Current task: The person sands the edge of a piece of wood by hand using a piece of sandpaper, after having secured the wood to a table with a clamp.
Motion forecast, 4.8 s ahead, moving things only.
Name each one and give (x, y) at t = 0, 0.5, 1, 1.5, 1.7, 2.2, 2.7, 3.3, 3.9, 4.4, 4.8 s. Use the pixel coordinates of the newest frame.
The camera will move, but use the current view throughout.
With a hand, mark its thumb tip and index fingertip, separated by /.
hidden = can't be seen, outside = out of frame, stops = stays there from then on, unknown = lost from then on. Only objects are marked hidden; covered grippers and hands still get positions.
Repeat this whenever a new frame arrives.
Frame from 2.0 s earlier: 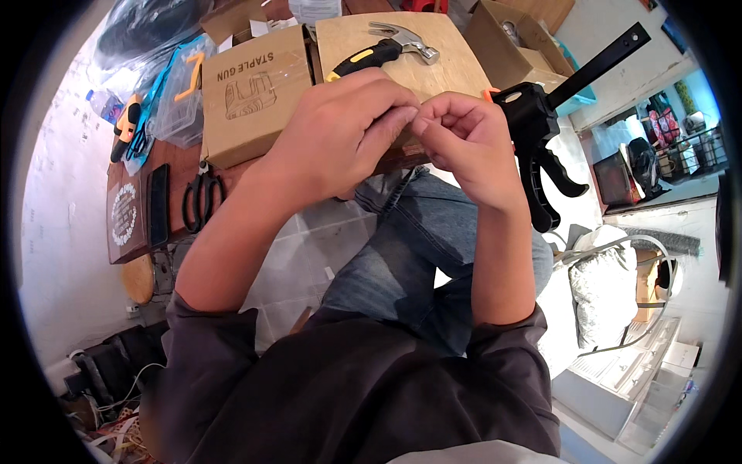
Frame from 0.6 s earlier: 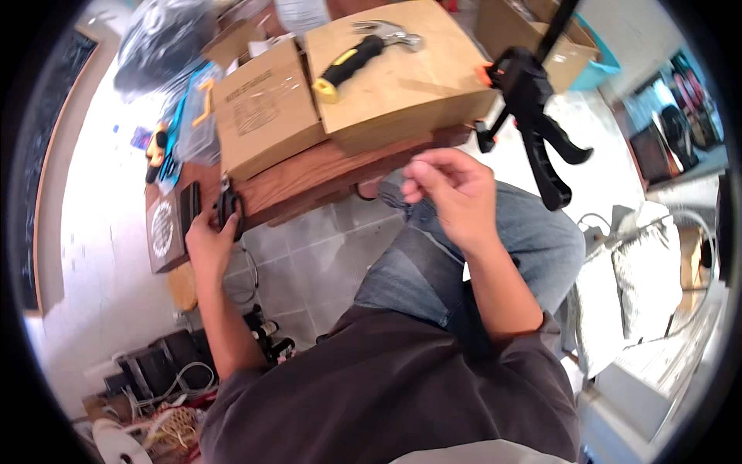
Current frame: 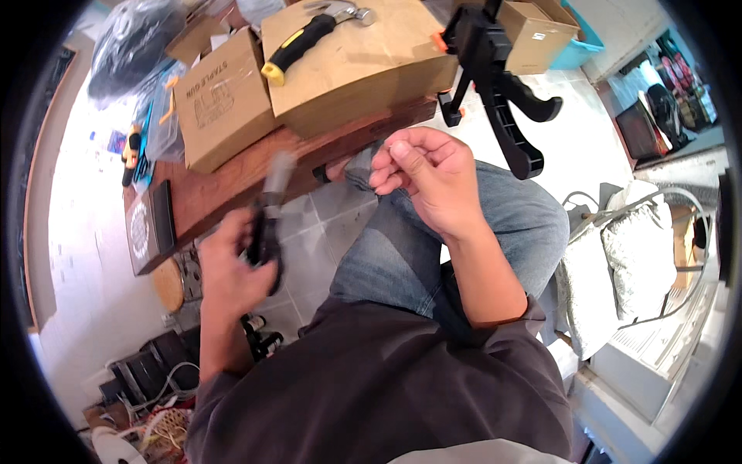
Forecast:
black-handled scissors: (267, 223) (348, 218) (349, 224) (348, 193) (378, 169) (416, 121) (390, 109) (369, 102) (373, 101) (374, 104) (379, 105)
claw hammer with black and yellow handle: (311, 37) (311, 37) (311, 37) (311, 37) (311, 37) (315, 29) (315, 8) (337, 0) (367, 9) stops
small metal nail: hidden (405, 157) (407, 156) (367, 105) hidden hidden hidden hidden hidden hidden hidden
left hand: (267, 250)/(254, 219) (331, 253)/(319, 212) (333, 259)/(322, 225) (363, 232)/(358, 203) (348, 198)/(340, 169) (296, 56)/(277, 49) (291, 33)/(282, 28) (312, 20)/(292, 11) (332, 29)/(317, 19) (351, 35)/(331, 23) (353, 42)/(329, 31)
right hand: (394, 143)/(382, 144) (417, 153)/(404, 160) (415, 152)/(402, 158) (323, 277)/(328, 165) (353, 225)/(347, 137) (422, 156)/(366, 87) (389, 126)/(356, 80) (369, 126)/(349, 78) (381, 126)/(356, 73) (382, 128)/(354, 75) (389, 128)/(356, 76)

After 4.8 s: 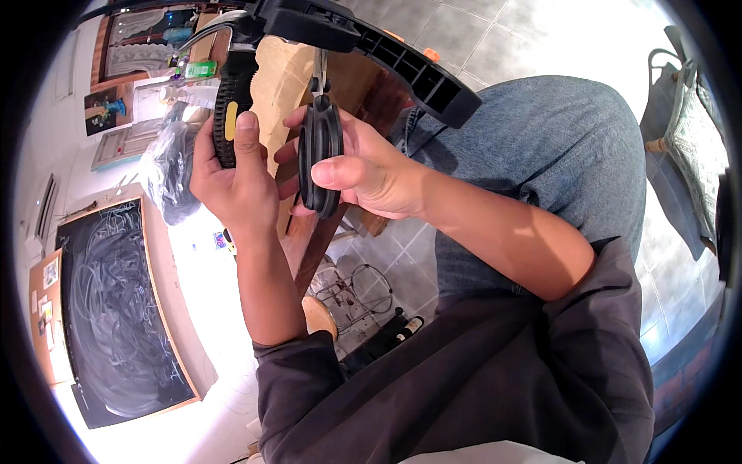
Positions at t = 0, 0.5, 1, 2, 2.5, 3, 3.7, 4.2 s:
black-handled scissors: (321, 135) (324, 136) (325, 135) (327, 136) (331, 135) (331, 133) (334, 140) (340, 144)
right hand: (309, 172)/(289, 125) (318, 175)/(287, 127) (320, 169)/(291, 124) (324, 175)/(297, 126) (326, 170)/(295, 127) (327, 165)/(295, 127) (329, 167)/(298, 122) (331, 180)/(304, 130)

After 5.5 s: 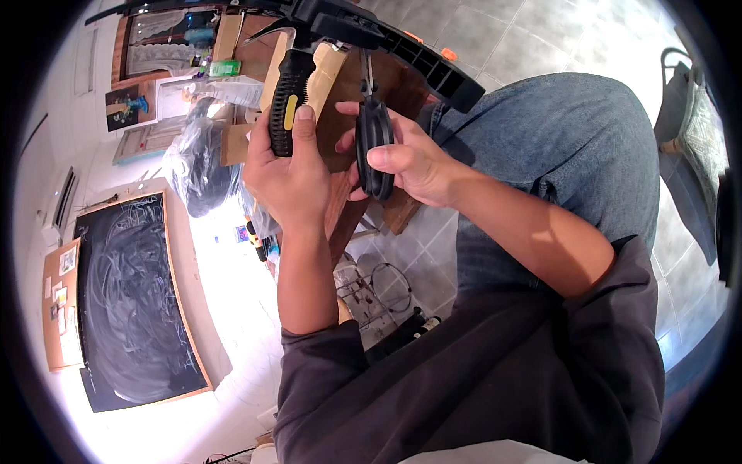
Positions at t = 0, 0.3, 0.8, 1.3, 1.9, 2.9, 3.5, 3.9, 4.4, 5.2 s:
black-handled scissors: (373, 128) (376, 127) (383, 162) (444, 186) (455, 194) (456, 195) (456, 197) (460, 195) (473, 205) (470, 174)
claw hammer with black and yellow handle: (293, 77) (287, 74) (264, 111) (277, 120) stops
left hand: (294, 108)/(280, 104) (294, 108)/(280, 107) (259, 128)/(266, 137) (360, 61)/(342, 43) (364, 47)/(356, 47) (368, 55)/(348, 40) (359, 51)/(345, 42) (368, 66)/(352, 56) (414, 114)/(397, 102) (425, 180)/(413, 168)
right hand: (366, 154)/(343, 109) (368, 153)/(345, 108) (375, 210)/(370, 142) (427, 238)/(445, 163) (438, 247)/(452, 169) (437, 247)/(454, 181) (437, 249)/(454, 183) (441, 247)/(453, 181) (452, 235)/(465, 164) (455, 235)/(458, 155)

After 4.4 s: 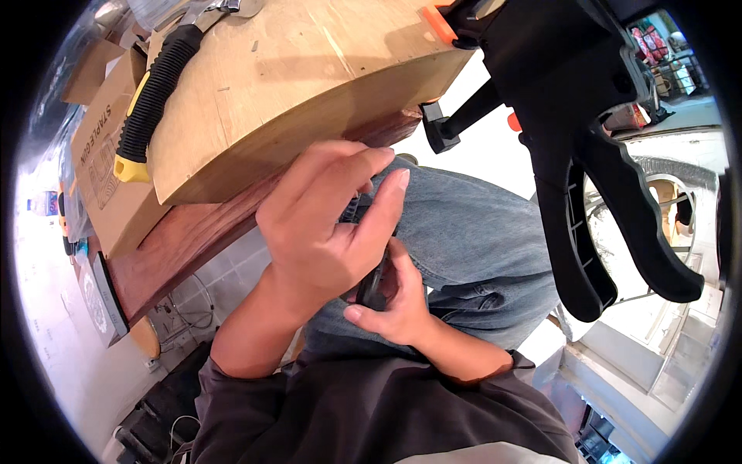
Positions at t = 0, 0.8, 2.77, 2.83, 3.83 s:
black-handled scissors: (371, 284) (382, 252) (384, 180) (385, 181) (278, 276)
left hand: (388, 178)/(387, 157) (359, 266)/(355, 251) (395, 242)/(403, 214) (397, 243)/(405, 213) (310, 329)/(304, 287)
right hand: (342, 315)/(367, 231) (343, 314)/(372, 225) (443, 98)/(439, 66) (443, 101)/(440, 69) (439, 64)/(436, 69)

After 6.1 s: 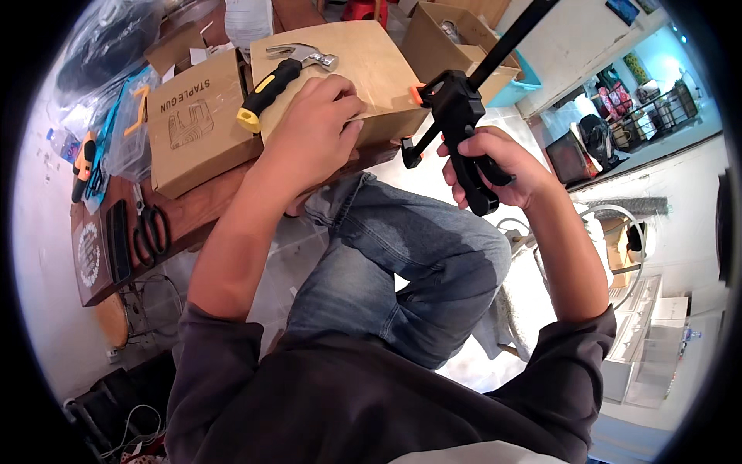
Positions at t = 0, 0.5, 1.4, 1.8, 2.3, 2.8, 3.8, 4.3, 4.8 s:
black bar clamp with orange pads: (457, 107) (454, 109) (406, 101) (435, 105) (446, 109) (473, 150) (433, 108) (447, 114) (447, 114)
left hand: (356, 124)/(359, 109) (352, 123)/(356, 107) (411, 51)/(418, 72) (421, 57)/(418, 75) (419, 58)/(425, 75) (353, 68)/(365, 113) (461, 124)/(451, 152) (431, 102)/(431, 139) (447, 115)/(449, 144)
right hand: (465, 143)/(444, 154) (484, 120)/(457, 148) (388, 155)/(386, 149) (453, 134)/(424, 171) (455, 137)/(437, 162) (439, 164)/(393, 180) (384, 133)/(372, 125) (406, 146)/(405, 130) (397, 135)/(396, 110)

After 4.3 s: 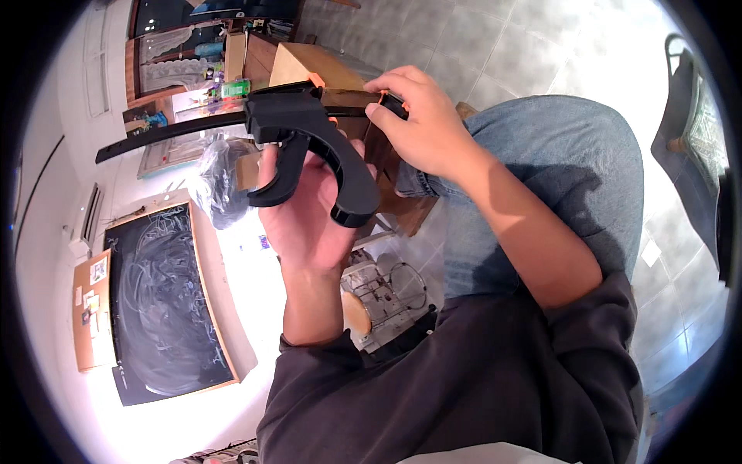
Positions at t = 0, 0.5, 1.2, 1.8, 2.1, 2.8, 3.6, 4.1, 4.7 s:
black bar clamp with orange pads: (288, 118) (295, 113) (266, 221) (336, 309) (372, 311) (197, 181) hidden hidden hidden
left hand: (259, 149)/(335, 120) (283, 125)/(340, 111) (255, 285)/(306, 204) (367, 333)/(382, 290) (409, 328)/(423, 288) (217, 187)/(228, 173) (275, 67)/(276, 75) (283, 63)/(283, 70) (282, 59)/(281, 64)
right hand: (372, 112)/(372, 88) (350, 118)/(331, 100) (423, 118)/(406, 99) (449, 163)/(414, 163) (396, 237)/(396, 214) (366, 75)/(372, 40) (364, 82)/(350, 75) (357, 93)/(339, 85) (359, 79)/(357, 75)

